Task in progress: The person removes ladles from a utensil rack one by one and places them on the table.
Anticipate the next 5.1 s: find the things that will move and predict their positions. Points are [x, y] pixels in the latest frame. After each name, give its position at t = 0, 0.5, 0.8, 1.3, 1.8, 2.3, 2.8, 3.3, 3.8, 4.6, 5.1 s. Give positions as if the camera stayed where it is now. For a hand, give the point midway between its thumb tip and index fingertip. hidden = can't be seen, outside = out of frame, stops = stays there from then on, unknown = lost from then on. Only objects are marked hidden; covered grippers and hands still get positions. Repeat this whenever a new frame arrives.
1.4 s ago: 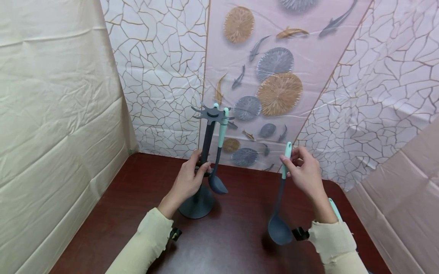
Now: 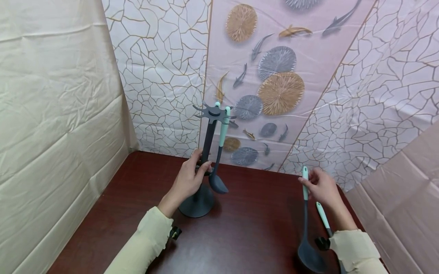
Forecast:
dark ladle with mint handle: [305, 221] [308, 227] [308, 231] [308, 233] stops
right hand: [305, 178] [304, 189] [304, 194] [303, 198] [302, 200] [301, 203] stops

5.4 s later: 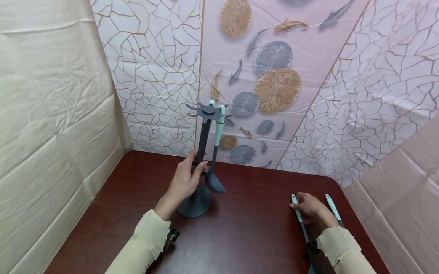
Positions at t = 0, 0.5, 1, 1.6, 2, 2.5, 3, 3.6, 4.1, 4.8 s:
right hand: [297, 204] [298, 204] [298, 205] [297, 203] [300, 194] [294, 188] [289, 177] [285, 175] [283, 174] [279, 175]

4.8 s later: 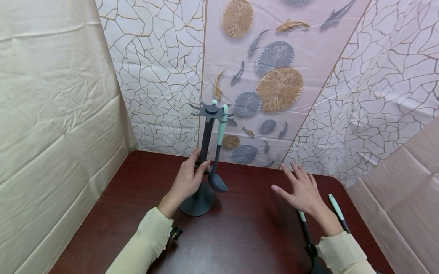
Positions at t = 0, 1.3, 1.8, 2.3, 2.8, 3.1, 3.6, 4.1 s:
right hand: [281, 175] [271, 173] [267, 171] [265, 167] [263, 161] [259, 158] [257, 152] [255, 149]

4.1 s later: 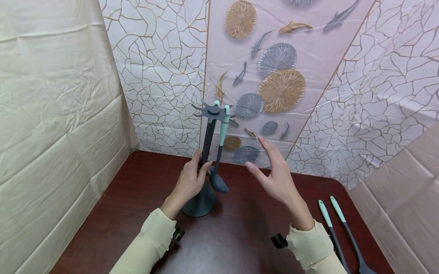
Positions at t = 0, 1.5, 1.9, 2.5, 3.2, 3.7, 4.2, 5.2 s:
dark serving spoon with mint handle: [219, 152] [219, 152] [219, 152] [220, 152] [224, 154] [223, 155] [226, 155] [230, 158]
right hand: [257, 150] [236, 131] [234, 122] [231, 117] [228, 119] [228, 121] [228, 121] [231, 125]

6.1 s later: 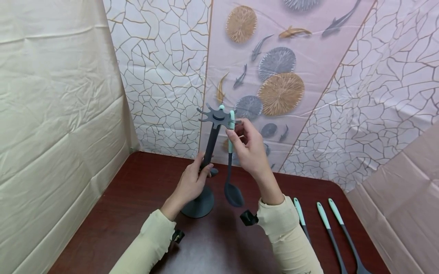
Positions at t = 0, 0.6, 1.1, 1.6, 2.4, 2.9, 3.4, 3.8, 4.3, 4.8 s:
dark serving spoon with mint handle: [230, 159] [233, 156] [234, 154] [232, 154] [234, 155] [233, 154] [234, 154] [236, 153] [235, 153] [239, 154]
right hand: [232, 128] [234, 127] [234, 125] [233, 125] [234, 123] [235, 123] [237, 121] [239, 121] [243, 122] [248, 124]

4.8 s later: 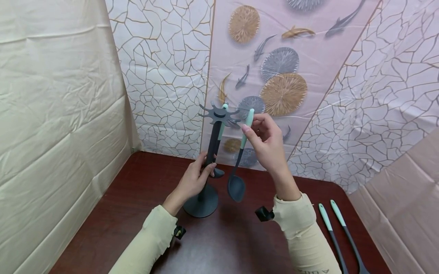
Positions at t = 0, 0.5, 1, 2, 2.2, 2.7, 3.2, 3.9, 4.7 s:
dark serving spoon with mint handle: [241, 155] [242, 156] [245, 156] [257, 163] [259, 164] [261, 171] [267, 177] [273, 185] [281, 197]
right hand: [250, 124] [252, 126] [257, 125] [270, 130] [271, 131] [275, 136] [280, 139] [285, 145] [291, 156]

